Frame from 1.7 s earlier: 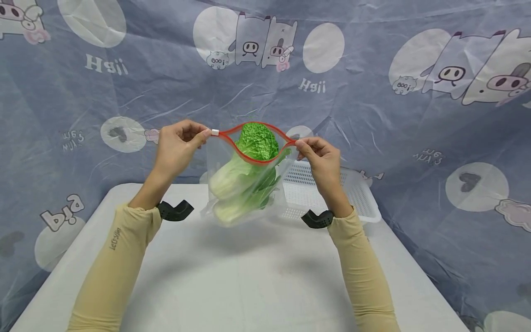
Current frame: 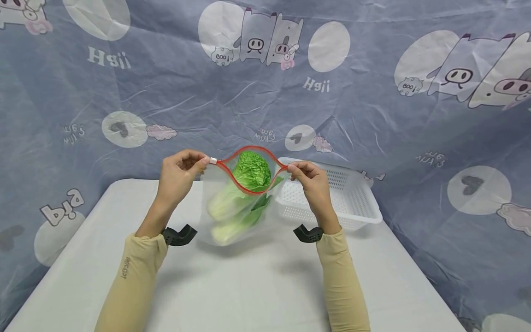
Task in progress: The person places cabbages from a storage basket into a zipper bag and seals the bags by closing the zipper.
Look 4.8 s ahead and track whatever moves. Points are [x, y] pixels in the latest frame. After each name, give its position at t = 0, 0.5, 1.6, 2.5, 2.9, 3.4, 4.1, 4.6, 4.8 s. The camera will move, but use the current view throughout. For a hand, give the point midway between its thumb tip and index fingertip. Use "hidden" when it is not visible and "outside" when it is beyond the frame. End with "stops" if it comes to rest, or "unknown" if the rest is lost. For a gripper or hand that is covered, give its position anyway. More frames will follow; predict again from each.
clear red-zipper bag of cabbages: [242, 200] [238, 196] [238, 201] [216, 210] [219, 213] [219, 214] [216, 209] [210, 206] [211, 206]
left hand: [213, 160] [196, 152] [215, 160] [215, 161] [230, 170] [233, 173] [209, 162] [199, 159] [198, 159]
right hand: [295, 169] [303, 166] [291, 170] [276, 175] [239, 175] [234, 174] [244, 186] [259, 194] [261, 194]

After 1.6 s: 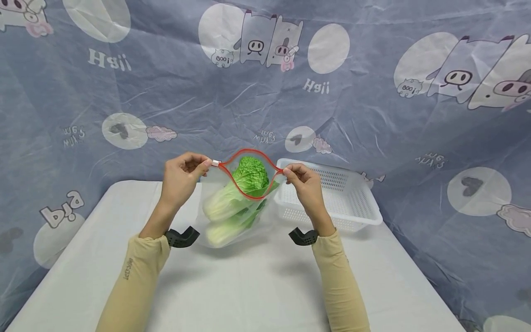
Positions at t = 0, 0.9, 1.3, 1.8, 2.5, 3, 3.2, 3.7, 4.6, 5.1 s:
clear red-zipper bag of cabbages: [238, 203] [217, 211] [219, 215] [219, 216] [216, 211] [210, 207] [211, 207] [214, 210] [212, 210] [204, 209]
left hand: [215, 162] [216, 162] [230, 172] [233, 174] [209, 164] [199, 160] [199, 160] [205, 163] [205, 163] [193, 159]
right hand: [291, 172] [276, 176] [239, 176] [234, 176] [244, 188] [259, 195] [262, 195] stops

